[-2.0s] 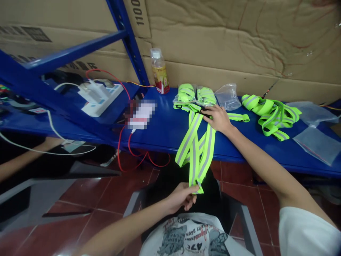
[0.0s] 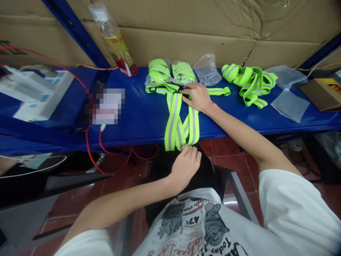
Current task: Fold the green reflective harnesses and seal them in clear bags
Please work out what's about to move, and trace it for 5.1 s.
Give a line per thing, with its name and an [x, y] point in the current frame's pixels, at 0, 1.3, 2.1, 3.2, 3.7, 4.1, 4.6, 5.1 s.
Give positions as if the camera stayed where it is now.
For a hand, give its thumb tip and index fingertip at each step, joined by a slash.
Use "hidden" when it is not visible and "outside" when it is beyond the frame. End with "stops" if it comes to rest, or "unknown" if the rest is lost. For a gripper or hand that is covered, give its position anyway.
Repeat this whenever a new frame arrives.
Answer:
green reflective harness with black buckle: [182, 115] [180, 116] [181, 114] [184, 113] [194, 114] [196, 114] [194, 115] [194, 117]
left hand: [194, 157]/[196, 156] [190, 164]/[190, 169] [189, 133]/[188, 120] [184, 130]/[186, 124] [192, 118]/[195, 118] [208, 136]/[207, 136] [198, 124]/[187, 135] [193, 121]/[196, 115]
right hand: [182, 96]/[179, 93] [183, 95]/[179, 94] [183, 95]/[179, 92] [204, 140]/[204, 122] [219, 139]/[233, 125] [233, 129]/[245, 114] [247, 133]/[247, 118] [235, 151]/[243, 142]

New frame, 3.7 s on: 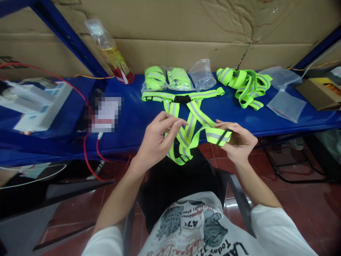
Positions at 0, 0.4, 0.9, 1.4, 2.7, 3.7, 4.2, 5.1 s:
left hand: [185, 125]/[189, 124] [203, 141]/[203, 140] [193, 130]/[183, 141] [189, 127]/[192, 120] [197, 107]/[196, 96] unknown
right hand: [214, 145]/[226, 131] [227, 134]/[238, 118] [242, 136]/[242, 121] [231, 155]/[239, 145] [217, 168]/[216, 173] [237, 159]/[232, 157] [216, 159]/[218, 148] [188, 106]/[190, 97]

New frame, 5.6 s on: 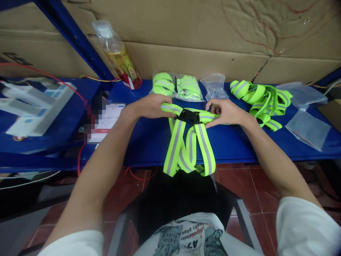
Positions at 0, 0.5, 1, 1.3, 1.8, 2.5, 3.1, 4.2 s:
green reflective harness with black buckle: [190, 135] [194, 131] [194, 128] [194, 120] [191, 118] [189, 116] [192, 123] [194, 127]
right hand: [205, 128]/[207, 114] [220, 117]/[229, 115] [229, 109]/[241, 108] [235, 93]/[250, 93] [236, 89]/[243, 84] [236, 86]/[243, 76] [251, 70]/[230, 74] [224, 85]/[229, 87]

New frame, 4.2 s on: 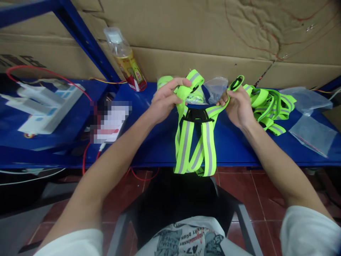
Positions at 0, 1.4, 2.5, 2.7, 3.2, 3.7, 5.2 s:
green reflective harness with black buckle: [196, 129] [194, 141] [196, 141] [196, 140] [197, 141] [197, 142] [197, 136]
left hand: [185, 93]/[189, 89] [196, 123]/[199, 122] [192, 113]/[186, 116] [188, 115]/[182, 118] [193, 120]/[193, 120] [192, 129]/[191, 122] [193, 116]/[196, 108]
right hand: [227, 89]/[231, 90] [201, 125]/[202, 116] [192, 130]/[194, 114] [196, 131]/[193, 114] [201, 127]/[196, 114] [206, 126]/[203, 118] [204, 117]/[205, 116]

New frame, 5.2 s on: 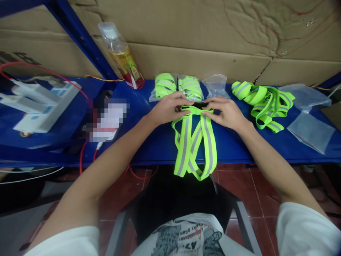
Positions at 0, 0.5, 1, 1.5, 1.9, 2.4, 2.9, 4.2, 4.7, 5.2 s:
green reflective harness with black buckle: [195, 134] [196, 132] [195, 131] [196, 133] [196, 133] [198, 135] [200, 136] [197, 128] [198, 122] [196, 118]
left hand: [191, 113]/[194, 105] [191, 111]/[194, 103] [191, 109]/[192, 101] [190, 116]/[190, 109] [187, 117]/[188, 105] [185, 114]/[186, 110] [190, 119]/[187, 110] [187, 121]/[188, 116] [193, 123]/[192, 107] [192, 119]/[187, 113]
right hand: [202, 114]/[203, 113] [201, 113]/[202, 101] [200, 112]/[206, 107] [202, 114]/[206, 112] [200, 119]/[202, 111] [203, 122]/[203, 114] [204, 120]/[207, 115] [204, 122]/[209, 116] [203, 125]/[205, 114] [201, 119]/[205, 108]

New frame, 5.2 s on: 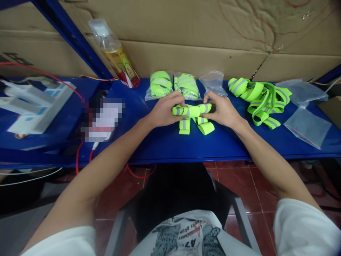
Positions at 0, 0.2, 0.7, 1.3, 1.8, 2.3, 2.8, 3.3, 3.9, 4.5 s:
green reflective harness with black buckle: [192, 116] [193, 117] [193, 119] [191, 110] [196, 111] [197, 97] [190, 100] [185, 99] [188, 102] [192, 105]
left hand: [188, 118]/[183, 111] [188, 118]/[184, 114] [185, 124]/[184, 117] [185, 118]/[188, 102] [185, 114]/[194, 106] [191, 109]/[188, 91] [204, 117]/[193, 85] [198, 111]/[190, 96] [199, 118]/[192, 96] [200, 123]/[195, 93]
right hand: [197, 117]/[201, 106] [199, 121]/[197, 110] [199, 128]/[198, 115] [195, 122]/[196, 105] [201, 124]/[194, 105] [194, 115]/[196, 101] [189, 112]/[197, 92] [186, 117]/[189, 92] [192, 103]/[191, 94] [201, 97]/[198, 78]

